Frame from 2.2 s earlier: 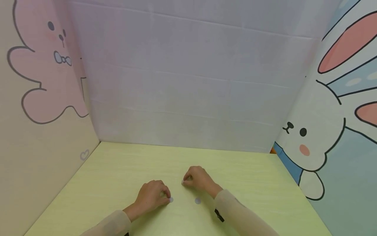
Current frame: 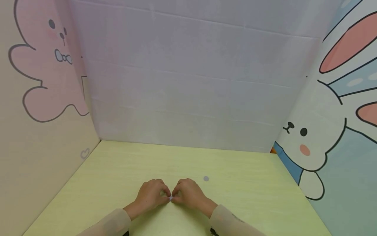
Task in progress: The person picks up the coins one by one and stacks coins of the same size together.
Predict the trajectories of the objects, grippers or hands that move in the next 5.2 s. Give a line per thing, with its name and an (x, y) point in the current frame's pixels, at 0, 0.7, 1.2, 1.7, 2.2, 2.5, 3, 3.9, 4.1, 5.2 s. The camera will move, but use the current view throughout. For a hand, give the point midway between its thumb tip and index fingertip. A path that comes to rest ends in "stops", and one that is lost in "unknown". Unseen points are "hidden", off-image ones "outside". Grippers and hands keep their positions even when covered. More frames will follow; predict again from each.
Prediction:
right hand: (171, 198) (172, 198) (172, 199) (171, 199) (171, 199) (171, 199) (171, 199) (181, 192) (187, 189) (199, 200)

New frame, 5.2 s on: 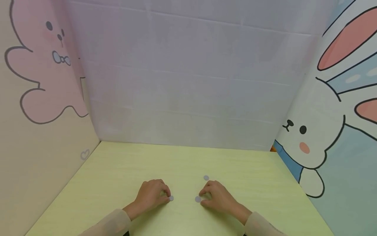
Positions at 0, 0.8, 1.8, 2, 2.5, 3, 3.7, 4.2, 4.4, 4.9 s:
left hand: (169, 200) (170, 200) (170, 200) (170, 199) (170, 199) (173, 197) (182, 197) (187, 199) stops

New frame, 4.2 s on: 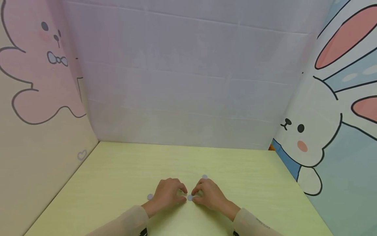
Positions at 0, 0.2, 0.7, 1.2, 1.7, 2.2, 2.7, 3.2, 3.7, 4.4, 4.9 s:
right hand: (191, 198) (192, 198) (192, 198) (192, 197) (192, 198) (201, 187) (205, 178) stops

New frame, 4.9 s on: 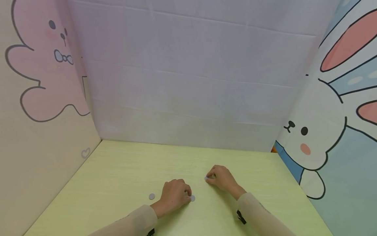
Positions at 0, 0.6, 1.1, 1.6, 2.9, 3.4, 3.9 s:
large silver coin: (206, 178) (205, 186) (201, 191) (195, 195) stops
right hand: (205, 179) (203, 186) (199, 191) (195, 194) (192, 197) (194, 197) (195, 198)

